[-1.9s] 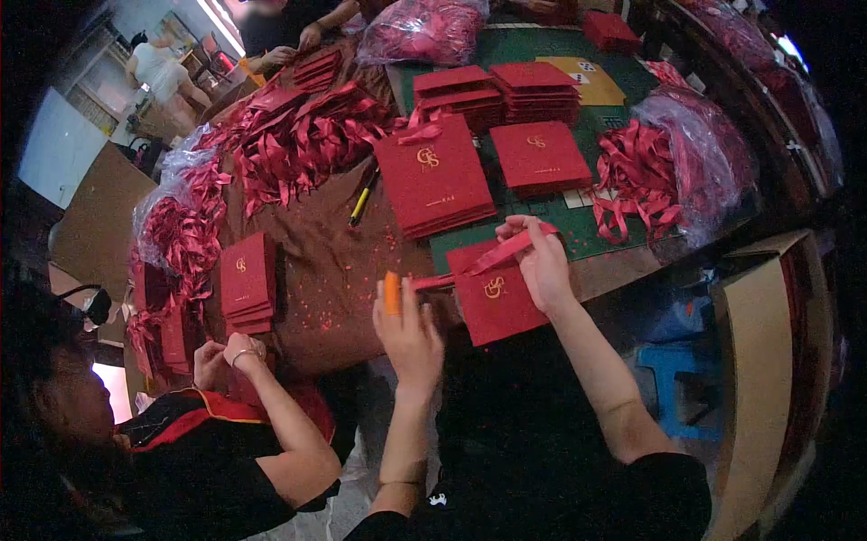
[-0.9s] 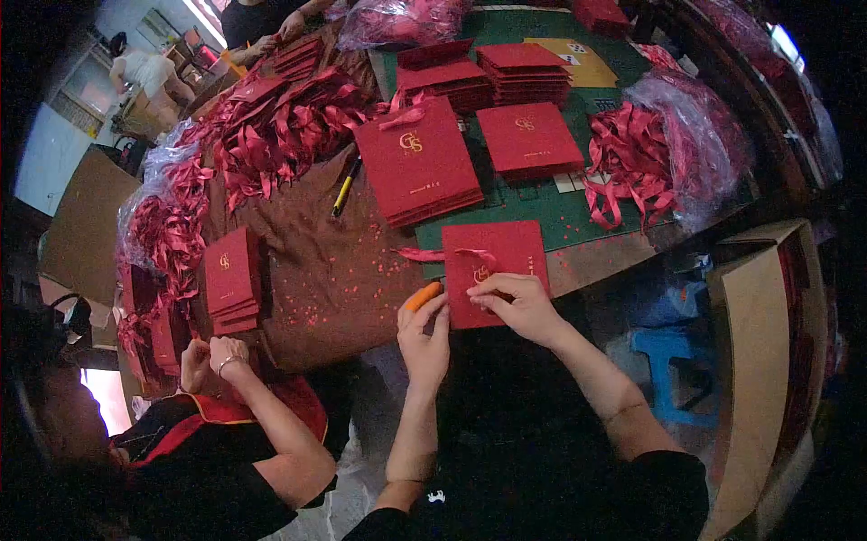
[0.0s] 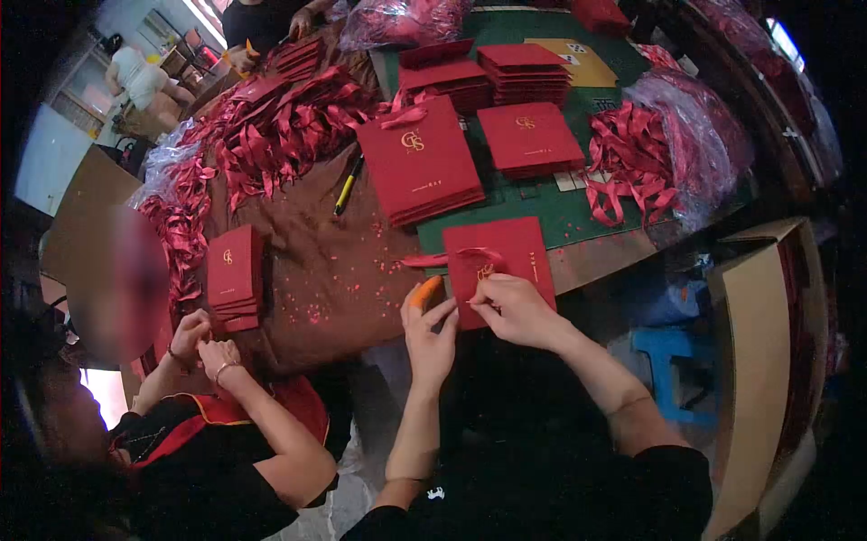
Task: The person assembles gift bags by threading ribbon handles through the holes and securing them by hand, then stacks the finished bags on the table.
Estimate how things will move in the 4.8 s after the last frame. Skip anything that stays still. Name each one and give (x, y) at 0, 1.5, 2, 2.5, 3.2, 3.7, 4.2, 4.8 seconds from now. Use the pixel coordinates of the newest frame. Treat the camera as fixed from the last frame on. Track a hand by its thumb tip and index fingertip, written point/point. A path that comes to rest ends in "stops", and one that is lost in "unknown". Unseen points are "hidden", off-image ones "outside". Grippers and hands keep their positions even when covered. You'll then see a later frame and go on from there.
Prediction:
red satin ribbon: (474, 254) (505, 266) (488, 286) (470, 290) (427, 300) hidden hidden hidden
left hand: (455, 315)/(454, 301) (482, 325)/(485, 315) (435, 329)/(434, 327) (407, 343)/(409, 335) (388, 313)/(384, 306) (470, 300)/(460, 271) (443, 293)/(435, 272) (449, 287)/(440, 269)
right hand: (479, 309)/(481, 301) (541, 241)/(537, 229) (526, 248)/(532, 228) (517, 273)/(527, 234) (514, 245)/(509, 213) (591, 201)/(596, 198) (587, 181)/(591, 177) (472, 272)/(476, 262)

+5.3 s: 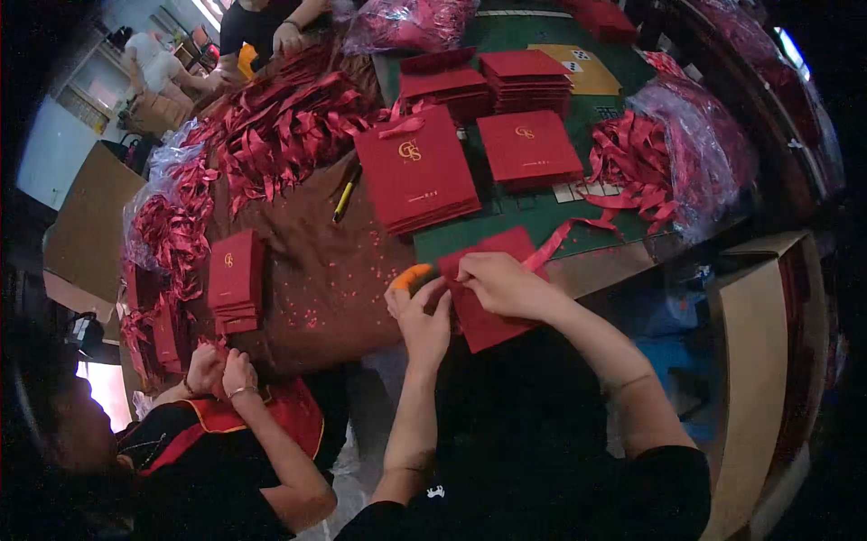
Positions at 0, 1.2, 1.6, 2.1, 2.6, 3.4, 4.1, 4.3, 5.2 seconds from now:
red satin ribbon: (553, 243) (563, 237) (558, 235) (488, 270) (498, 266) (493, 279) (495, 277) (497, 273) (506, 265)
left hand: (445, 294)/(440, 281) (456, 288)/(455, 272) (452, 282)/(455, 268) (395, 293)/(398, 284) (428, 300)/(419, 268) (473, 304)/(454, 275) (469, 331)/(465, 316) (470, 333)/(469, 319) (470, 339)/(476, 325)
right hand: (469, 284)/(466, 279) (470, 274)/(473, 271) (473, 279)/(482, 260) (481, 278)/(487, 265) (478, 280)/(485, 267) (528, 335)/(516, 339) (497, 321)/(498, 315) (494, 324)/(494, 315) (485, 309)/(502, 312)

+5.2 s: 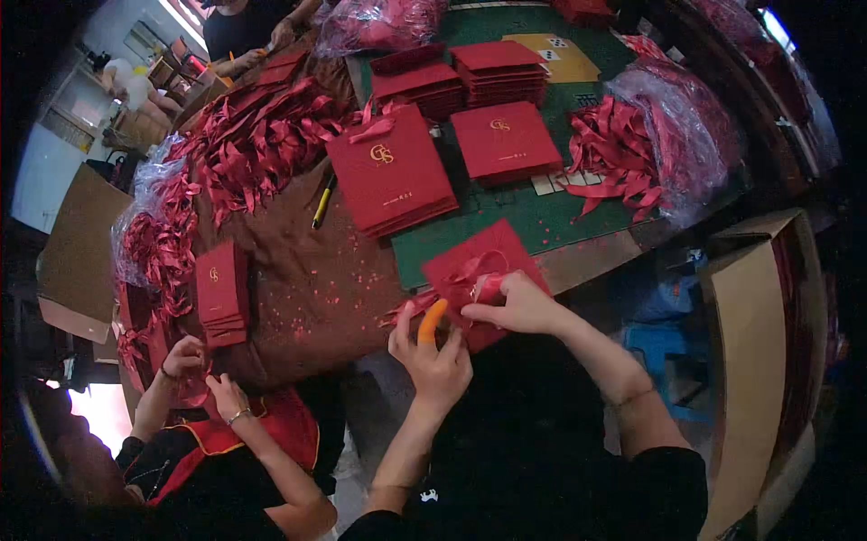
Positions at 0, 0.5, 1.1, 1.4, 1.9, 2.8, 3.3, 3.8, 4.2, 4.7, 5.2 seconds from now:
red gift bag with gold logo: (485, 284) (484, 285) (481, 293) (474, 296) (401, 165) (392, 168) stops
red gift bag with gold logo: (504, 138) (504, 138) (504, 138) (504, 138) (504, 138) (513, 138) (530, 232) (485, 287) (491, 285) (492, 293) (470, 289)
red satin ribbon: (485, 264) (460, 299) (446, 321) (434, 322) (371, 100) (378, 125) stops
red satin ribbon: hidden hidden hidden hidden hidden hidden hidden hidden hidden (588, 183) (587, 201)
left hand: (453, 341)/(458, 326) (414, 336)/(410, 331) (380, 356)/(384, 346) (378, 356)/(377, 348) (260, 278)/(244, 238) (370, 197)/(333, 176) (372, 200)/(340, 179) (406, 228)/(373, 202) (464, 270)/(453, 248) (463, 280)/(442, 253) (440, 286)/(421, 273)
right hand: (465, 310)/(484, 311) (489, 255)/(493, 299) (498, 251)/(496, 292) (494, 337)/(483, 309) (448, 147)/(442, 131) (474, 183)/(483, 131) (553, 272)/(532, 246) (518, 327)/(485, 309) (580, 231)/(581, 217) (582, 190)/(586, 180) (511, 239)/(512, 224)

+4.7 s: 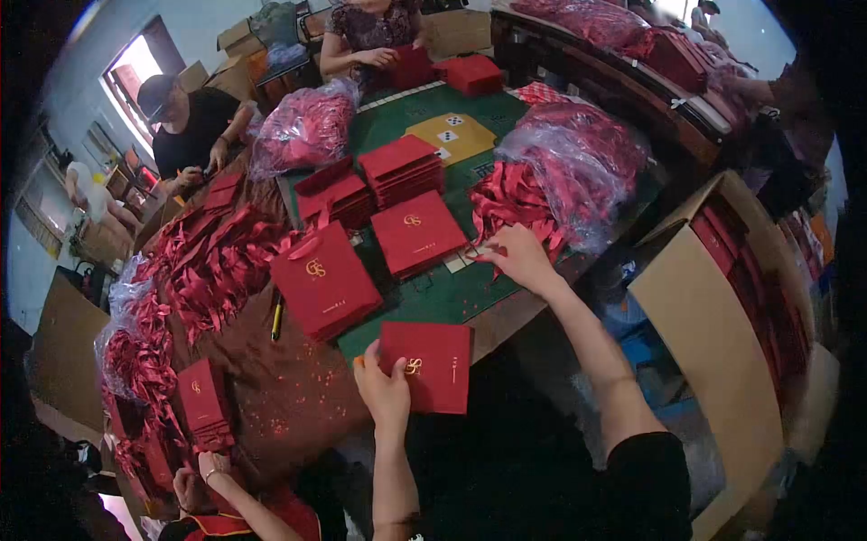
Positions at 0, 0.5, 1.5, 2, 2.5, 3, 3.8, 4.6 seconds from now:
red gift bag with gold logo: (424, 367) (386, 371) (383, 366) (390, 359) (401, 356) (405, 355) (401, 357) (410, 352)
red satin ribbon: (490, 249) (477, 270) (456, 297) (461, 308) (468, 307) (465, 302) (426, 332) (410, 353)
left hand: (401, 362)/(377, 343) (382, 370)/(365, 363) (377, 370)/(361, 357) (376, 370)/(361, 358) (382, 367)/(374, 351) (375, 366)/(375, 363) (385, 386)/(364, 361) (396, 378)/(372, 356)
right hand: (486, 257)/(489, 246) (424, 319)/(422, 307) (378, 369)/(378, 362) (378, 363)/(380, 356) (388, 353)/(391, 346) (392, 359)/(397, 344) (398, 363)/(397, 347) (449, 384)/(444, 389)

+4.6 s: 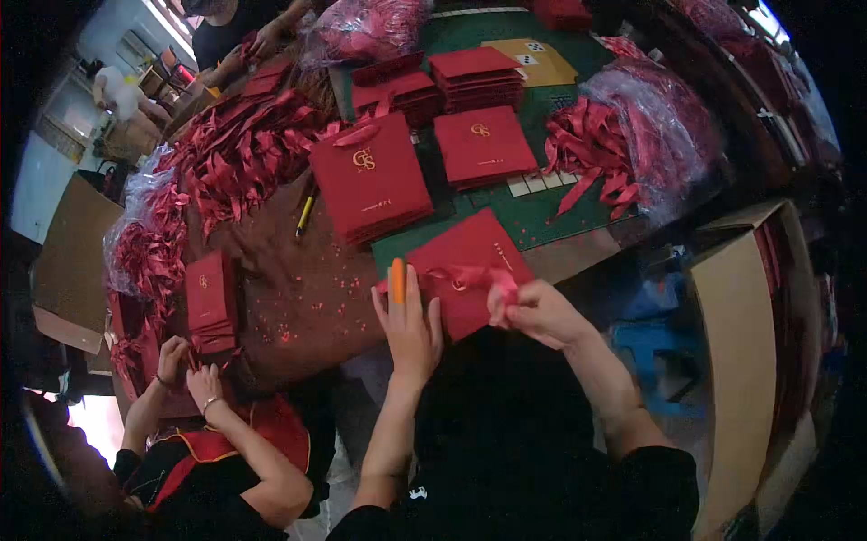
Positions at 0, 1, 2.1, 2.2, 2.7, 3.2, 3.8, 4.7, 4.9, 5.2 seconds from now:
red satin ribbon: (461, 275) (468, 264) (453, 271) (452, 277) (463, 263) (452, 262) (460, 269) (426, 291) (432, 287) (425, 303)
left hand: (433, 299)/(411, 270) (438, 323)/(435, 313) (440, 323)/(440, 314) (439, 321)/(437, 315) (445, 329)/(439, 323) (431, 324)/(426, 318) (436, 330)/(437, 334) (404, 333)/(401, 330) (407, 335)/(404, 330) (379, 357)/(372, 356)
right hand: (498, 320)/(489, 325) (467, 313)/(464, 307) (467, 314)/(480, 303) (480, 317)/(491, 305) outside outside (495, 310)/(479, 294) (506, 292)/(486, 277) (509, 291)/(489, 275) (515, 284)/(493, 268)

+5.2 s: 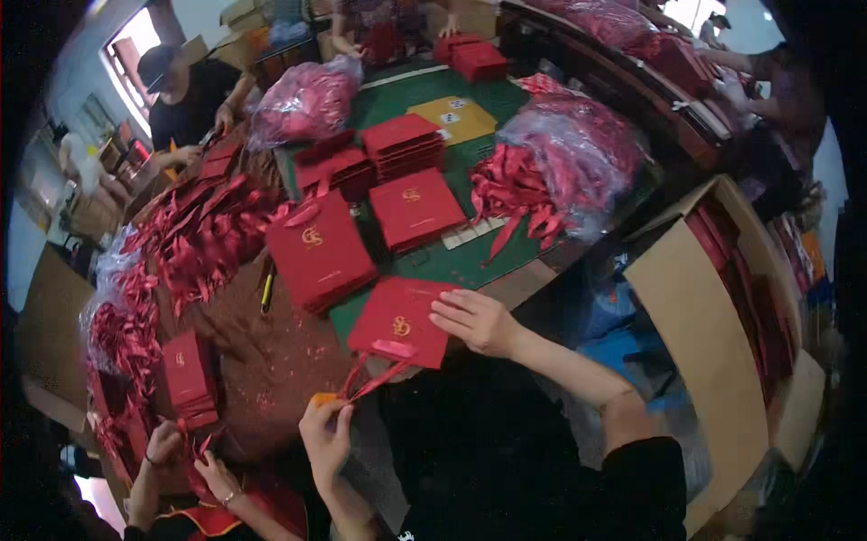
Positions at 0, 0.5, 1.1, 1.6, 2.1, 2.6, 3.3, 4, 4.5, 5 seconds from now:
red satin ribbon: (382, 356) (364, 366) (346, 363) (343, 361) (345, 362) (342, 357) (332, 360) hidden hidden hidden
left hand: (349, 408)/(344, 409) (360, 381)/(364, 379) (350, 379)/(345, 378) (352, 377)/(346, 376) (356, 378)/(349, 378) (349, 375)/(344, 375) (319, 372)/(305, 359) (351, 343)/(343, 334) (354, 339)/(348, 329) (363, 344)/(355, 334)
right hand: (459, 325)/(436, 315) (480, 309)/(424, 312) (553, 414)/(466, 440) (478, 463)/(377, 469) (479, 494)/(416, 494) (484, 458)/(464, 447) (463, 268)/(460, 261) (369, 328)/(369, 320) (379, 331)/(370, 322) (372, 328)/(368, 319)

